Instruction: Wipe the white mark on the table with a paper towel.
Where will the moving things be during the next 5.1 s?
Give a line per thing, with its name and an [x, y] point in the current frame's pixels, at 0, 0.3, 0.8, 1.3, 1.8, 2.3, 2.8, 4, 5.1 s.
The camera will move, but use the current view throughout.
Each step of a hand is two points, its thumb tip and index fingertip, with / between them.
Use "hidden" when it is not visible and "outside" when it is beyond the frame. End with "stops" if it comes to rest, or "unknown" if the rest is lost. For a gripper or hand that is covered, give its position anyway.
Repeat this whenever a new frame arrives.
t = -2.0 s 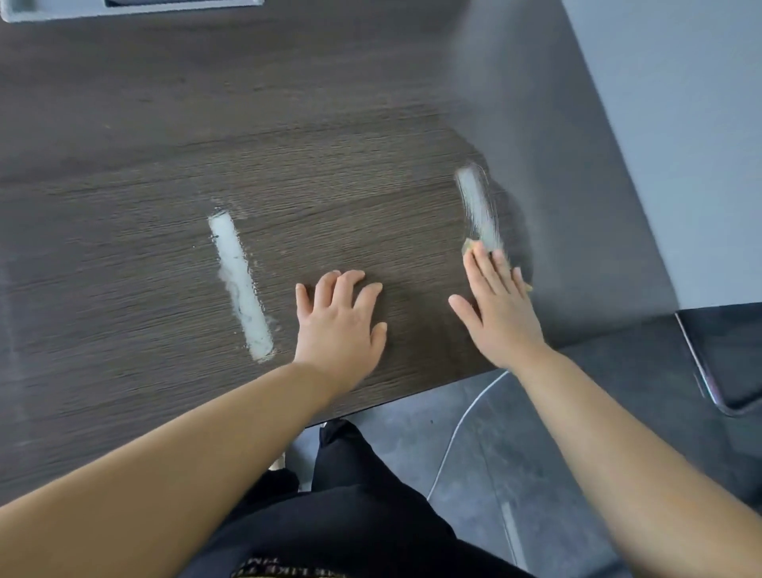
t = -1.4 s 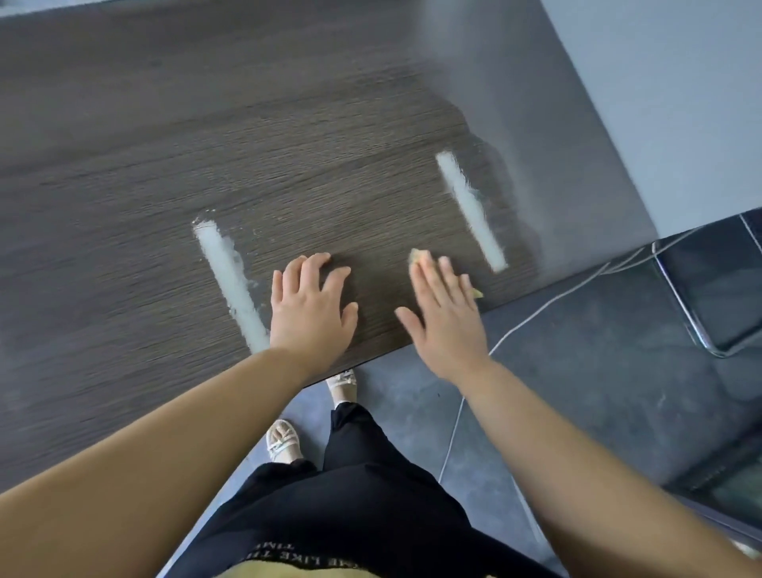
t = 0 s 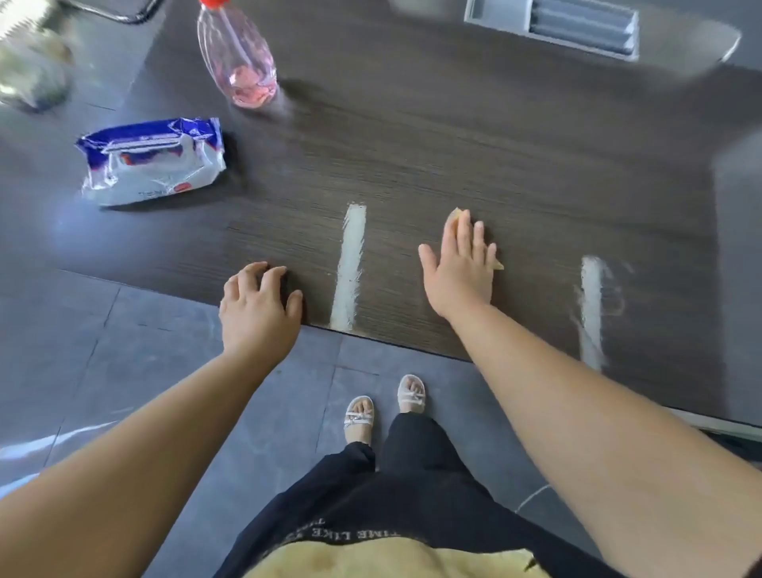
crumpled tan paper towel: [472, 235] [352, 251] [343, 155] [334, 89] [337, 101] [304, 167] [308, 215] [485, 285] [610, 311]
left hand: [294, 287]/[279, 265] [278, 267]/[271, 255] [290, 218]/[263, 208] [299, 205]/[265, 199] [278, 212]/[261, 210] [192, 261]/[192, 251] [189, 279]/[188, 259] [390, 302]/[393, 274] [543, 323]/[543, 294]
right hand: [424, 247]/[451, 214] [341, 297]/[321, 256] [338, 199]/[320, 163] [325, 125]/[308, 92] [320, 140]/[307, 105] [291, 208]/[279, 173] [281, 253]/[285, 213] [440, 293]/[472, 264] [574, 325]/[586, 292]

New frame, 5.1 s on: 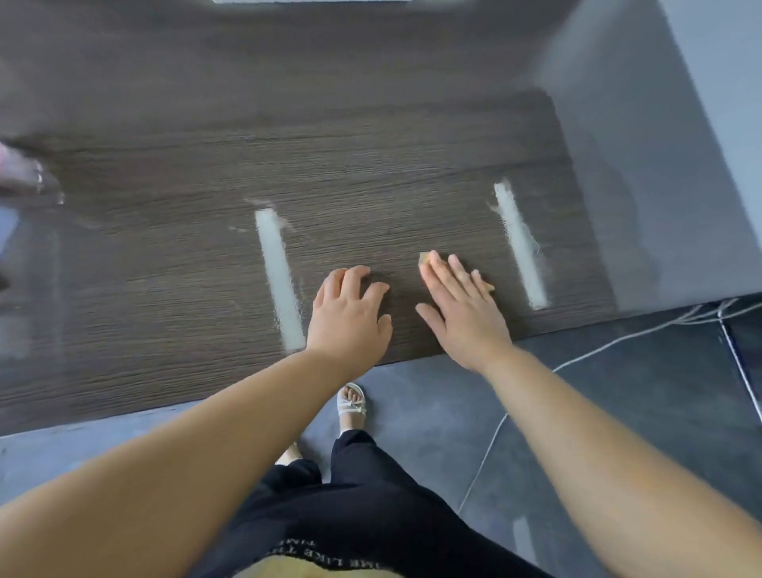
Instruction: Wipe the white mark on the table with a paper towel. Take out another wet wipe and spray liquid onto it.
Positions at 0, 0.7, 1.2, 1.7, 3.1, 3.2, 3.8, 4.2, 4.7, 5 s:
crumpled tan paper towel: [450, 272] [569, 244] [477, 190] [341, 228] [134, 288] [77, 276] [22, 258] [7, 274] stops
left hand: [388, 309]/[385, 277] [384, 294]/[377, 261] [335, 281]/[321, 248] [299, 279]/[295, 253] [30, 319]/[41, 298] outside/[14, 306] outside outside outside outside
right hand: [419, 299]/[428, 258] [527, 245]/[555, 224] [432, 198]/[455, 169] [343, 245]/[349, 220] [153, 288]/[151, 291] [92, 267]/[99, 271] [60, 272]/[50, 273] outside outside outside

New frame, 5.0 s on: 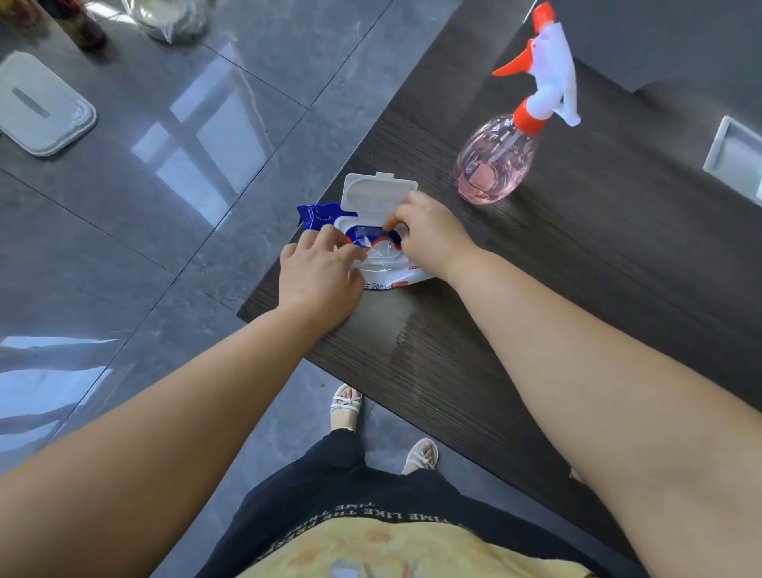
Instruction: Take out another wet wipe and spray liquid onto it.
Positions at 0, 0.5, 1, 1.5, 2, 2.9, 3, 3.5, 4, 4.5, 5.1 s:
blue and white wet wipe pack: [369, 243] [373, 243] [370, 246] [369, 251] [372, 247] [378, 243] [378, 242] [384, 246] [387, 236] stops
white wet wipe: hidden hidden hidden hidden [408, 221] [443, 285] [439, 286] [436, 310] [442, 290] [504, 317] [587, 371]
left hand: [358, 261]/[361, 244] [394, 242]/[363, 231] [352, 228]/[353, 233] [354, 235]/[353, 238] [348, 227]/[350, 232] [386, 270]/[386, 254] [386, 272]/[384, 253] [388, 288]/[385, 248] [444, 259]/[445, 259] [515, 301]/[510, 310] [588, 332]/[588, 353]
right hand: [400, 232]/[387, 224] [384, 233]/[397, 228] [386, 237]/[383, 229] [369, 236]/[377, 239] [418, 213]/[413, 204] [420, 246]/[420, 178] [415, 246]/[400, 200] [411, 271]/[400, 248] [442, 278]/[443, 258] [525, 300]/[510, 295] [626, 342]/[604, 346]

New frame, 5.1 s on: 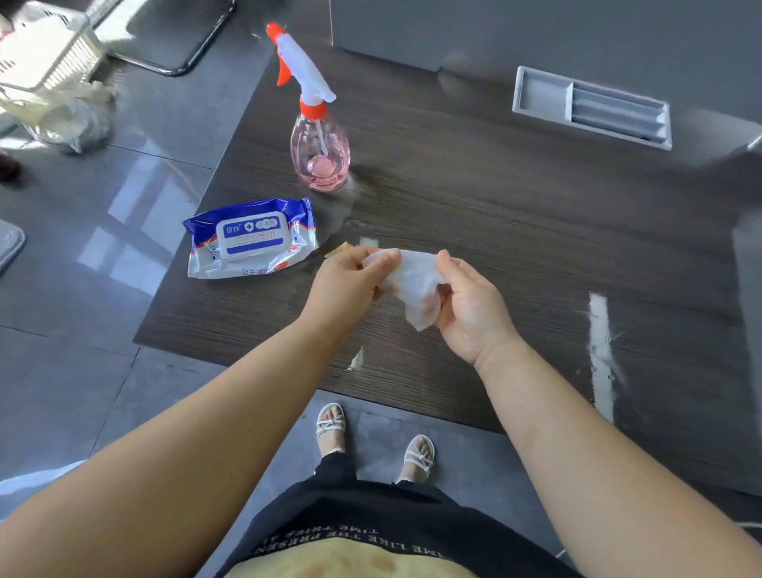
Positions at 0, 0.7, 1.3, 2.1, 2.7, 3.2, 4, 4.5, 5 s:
white wet wipe: [413, 284] [448, 296] [450, 284] [461, 268] [434, 306] [467, 283] [416, 297] [417, 305] [414, 304]
left hand: [395, 251]/[399, 267] [450, 286]/[444, 283] [406, 266]/[422, 254] [403, 256]/[406, 256] [391, 286]/[400, 271] [487, 259]/[503, 218] [377, 310]/[377, 295] [380, 330]/[379, 306] [329, 308]/[320, 273]
right hand: [438, 252]/[424, 261] [451, 271]/[460, 249] [472, 287]/[482, 270] [518, 266]/[541, 254] [490, 312]/[488, 289] [486, 316]/[444, 310] [460, 302]/[455, 266] [457, 308]/[452, 296] [339, 172]/[367, 138]

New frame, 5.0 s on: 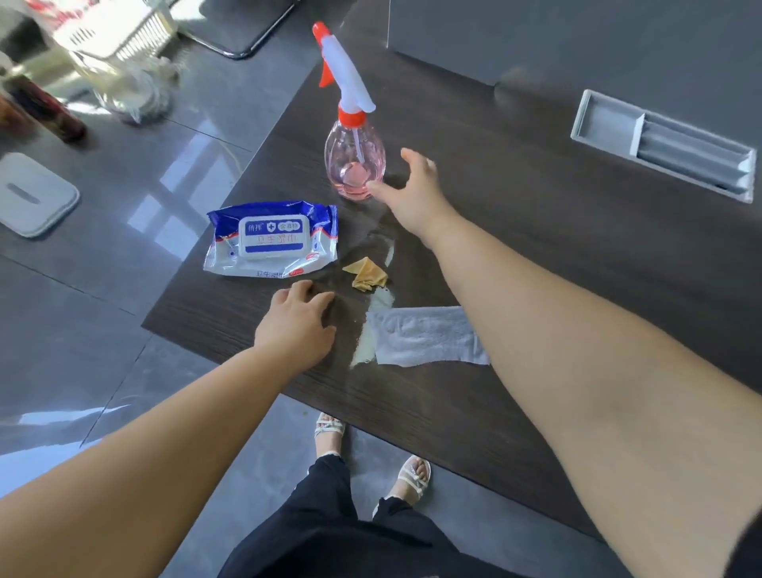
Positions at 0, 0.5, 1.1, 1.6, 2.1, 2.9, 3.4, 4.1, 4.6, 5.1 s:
pink spray bottle with orange and white trigger: [352, 131] [376, 141] [444, 200] [501, 416] [472, 428] [511, 446] [499, 420] [536, 439] [457, 252] [391, 163]
left hand: [336, 323]/[333, 284] [338, 325]/[331, 282] [342, 326]/[329, 284] [389, 384]/[353, 307] [390, 385]/[353, 315] [391, 388]/[356, 310] [392, 388]/[357, 311] [392, 386]/[356, 312] [329, 330]/[307, 287] [326, 342]/[307, 280]
right hand: [367, 183]/[402, 150] [350, 166]/[388, 126] [412, 168]/[415, 147] [438, 349]/[424, 321] [421, 375]/[417, 360] [449, 385]/[439, 363] [443, 361]/[442, 347] [478, 379]/[473, 359] [428, 194]/[437, 184] [358, 139]/[388, 106]

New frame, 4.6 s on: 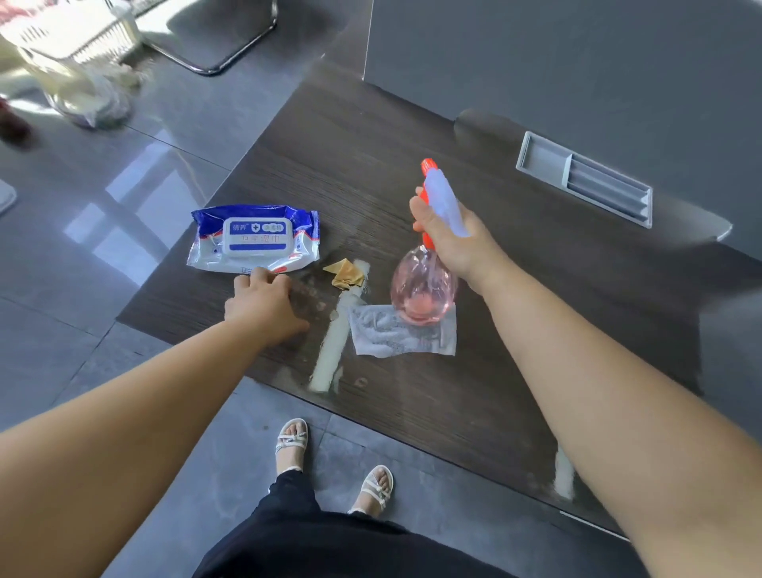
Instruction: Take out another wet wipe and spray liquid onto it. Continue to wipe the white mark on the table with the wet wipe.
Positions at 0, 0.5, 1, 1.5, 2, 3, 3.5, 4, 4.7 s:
white wet wipe: [402, 333] [402, 333] [402, 333] [402, 333] [400, 328] [370, 329] [365, 359] [453, 372] [441, 319]
pink spray bottle with orange and white trigger: [430, 253] [370, 175] [350, 158] [327, 158] stops
left hand: [312, 324]/[290, 285] [307, 336]/[289, 279] [306, 334]/[288, 279] [304, 332]/[288, 274] [352, 346]/[352, 306] [298, 350]/[303, 326] [285, 354]/[291, 342] [334, 351]/[336, 333] [375, 354]/[370, 332]
right hand: [409, 200]/[414, 194] [346, 152]/[371, 127] [326, 190]/[357, 158] [379, 240]/[391, 224] [447, 312]/[469, 307] [340, 363]/[353, 314] [340, 404]/[349, 361] [418, 390]/[434, 352] [408, 338]/[417, 302]

